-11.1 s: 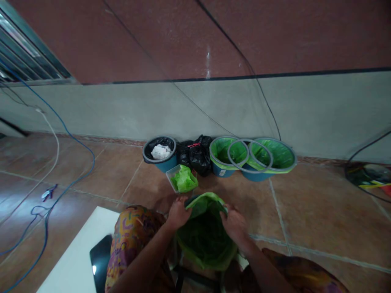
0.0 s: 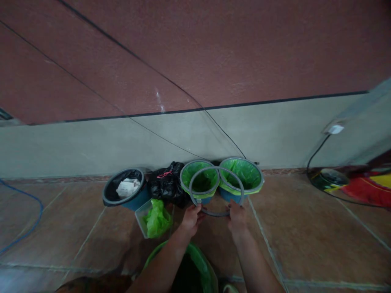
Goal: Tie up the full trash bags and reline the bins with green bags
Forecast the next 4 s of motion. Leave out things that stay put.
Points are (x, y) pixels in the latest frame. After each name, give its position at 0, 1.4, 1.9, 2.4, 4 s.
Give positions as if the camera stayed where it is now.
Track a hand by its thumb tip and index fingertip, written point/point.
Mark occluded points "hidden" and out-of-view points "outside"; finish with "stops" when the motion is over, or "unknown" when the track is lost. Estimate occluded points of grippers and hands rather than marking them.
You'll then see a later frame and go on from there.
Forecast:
green trash bag: (192, 269) (192, 269) (192, 269) (193, 291) (191, 256)
gray bin rim ring: (216, 191) outside outside outside (173, 267)
blue waste bin: (191, 277) (191, 277) (191, 277) outside (183, 278)
left hand: (202, 204)/(202, 206) outside unknown

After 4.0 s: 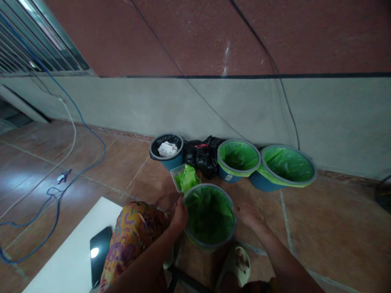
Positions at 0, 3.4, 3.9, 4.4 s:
green trash bag: (209, 216) (208, 229) (208, 227) (207, 225)
right hand: (233, 208)/(236, 214) (209, 206)/(206, 205) (212, 223)/(208, 217) (215, 198)/(213, 196)

